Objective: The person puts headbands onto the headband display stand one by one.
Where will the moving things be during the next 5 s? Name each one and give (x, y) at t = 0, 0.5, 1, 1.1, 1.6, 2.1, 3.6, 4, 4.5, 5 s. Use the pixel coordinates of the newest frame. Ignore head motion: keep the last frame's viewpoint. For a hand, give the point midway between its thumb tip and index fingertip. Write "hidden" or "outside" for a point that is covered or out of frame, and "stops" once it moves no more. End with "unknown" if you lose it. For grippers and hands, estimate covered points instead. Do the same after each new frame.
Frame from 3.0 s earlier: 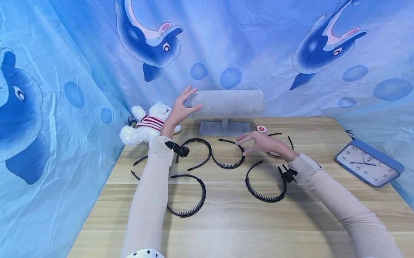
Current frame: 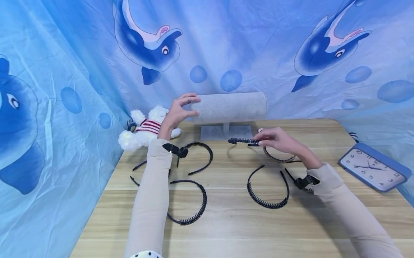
black toothed headband: (245, 141) (265, 133) (285, 121) (287, 119) (292, 105) (289, 102) (275, 92) (267, 96) (262, 99) (263, 100)
right hand: (254, 142) (274, 137) (293, 126) (296, 124) (297, 113) (294, 109) (275, 94) (265, 95) (261, 99) (261, 100)

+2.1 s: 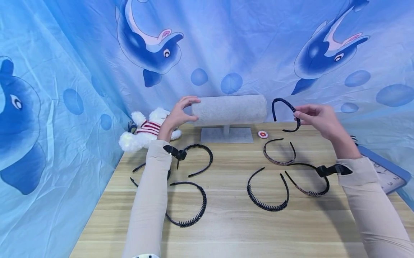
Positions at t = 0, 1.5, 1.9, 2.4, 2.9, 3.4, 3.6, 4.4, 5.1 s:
black toothed headband: (289, 105) (275, 94) (267, 98) (262, 101) (263, 103) (263, 104) (261, 105) (243, 106) (230, 107)
right hand: (294, 112) (275, 97) (265, 98) (261, 101) (261, 103) (259, 104) (258, 104) (239, 105) (226, 104)

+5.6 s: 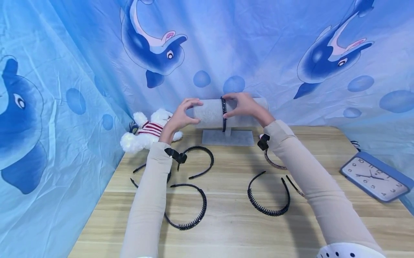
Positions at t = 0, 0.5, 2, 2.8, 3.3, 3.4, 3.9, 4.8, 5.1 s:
black toothed headband: (224, 110) (215, 111) (206, 111) stops
black toothed headband with pink decorations: (277, 166) (277, 166) (277, 166) (277, 166) (277, 166) (277, 166) (285, 166) (277, 152) (277, 145)
right hand: (220, 106) (210, 106) (208, 108) (263, 144) (276, 162) (277, 164) (279, 167) (278, 155) (280, 146)

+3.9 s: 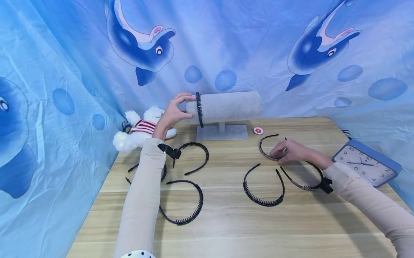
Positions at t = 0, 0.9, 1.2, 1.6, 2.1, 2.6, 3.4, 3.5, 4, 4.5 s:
black toothed headband with pink decorations: (274, 158) (266, 145) (266, 138) (266, 133) (270, 128) (287, 101) (272, 70) (270, 73) (260, 92) (255, 98)
right hand: (272, 160) (271, 148) (273, 139) (273, 134) (278, 129) (292, 103) (278, 77) (274, 80) (263, 95) (257, 100)

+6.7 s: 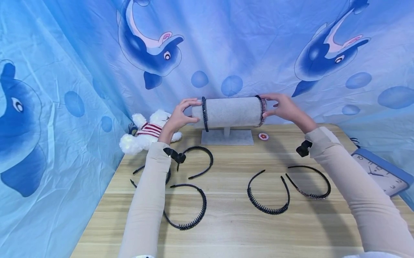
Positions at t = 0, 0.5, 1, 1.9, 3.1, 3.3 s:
black toothed headband with pink decorations: (263, 108) (261, 108) (255, 108) (246, 109) (234, 109) (233, 109)
right hand: (259, 105) (257, 107) (252, 107) (243, 107) (230, 107) (229, 107)

